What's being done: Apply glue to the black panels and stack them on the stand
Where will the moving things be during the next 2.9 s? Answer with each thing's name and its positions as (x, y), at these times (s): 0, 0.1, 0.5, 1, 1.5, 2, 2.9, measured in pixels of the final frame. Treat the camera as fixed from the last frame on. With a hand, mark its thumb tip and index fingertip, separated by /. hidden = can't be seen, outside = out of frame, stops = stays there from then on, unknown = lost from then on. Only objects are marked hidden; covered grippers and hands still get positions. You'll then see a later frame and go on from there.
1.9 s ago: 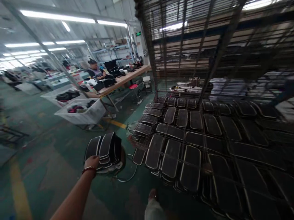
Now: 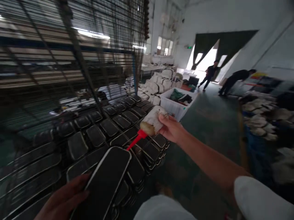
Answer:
white glue bottle with red nozzle: (151, 123) (149, 120) (146, 118) (143, 121) (145, 122) (150, 124) (145, 128)
black panel with white edging: hidden (104, 189) (107, 195) (107, 197) (106, 195) (104, 191) (105, 183)
right hand: (158, 116)/(154, 117) (157, 112)/(154, 113) (151, 112)/(147, 110) (147, 116)/(144, 111) (148, 119)/(145, 111) (154, 121)/(149, 114) (149, 124)/(149, 121)

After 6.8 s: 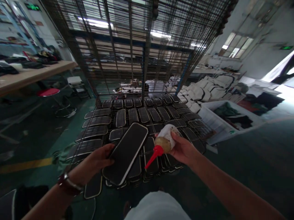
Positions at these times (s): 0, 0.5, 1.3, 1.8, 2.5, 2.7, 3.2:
white glue bottle with red nozzle: (165, 140) (174, 123) (172, 130) (167, 139) (164, 152) (162, 155) (166, 135)
black panel with white edging: (126, 153) (127, 153) (127, 154) (129, 151) (129, 147) (127, 146) (128, 149)
right hand: (171, 132)/(165, 131) (178, 122)/(179, 113) (177, 128)/(178, 124) (172, 138)/(174, 131) unknown

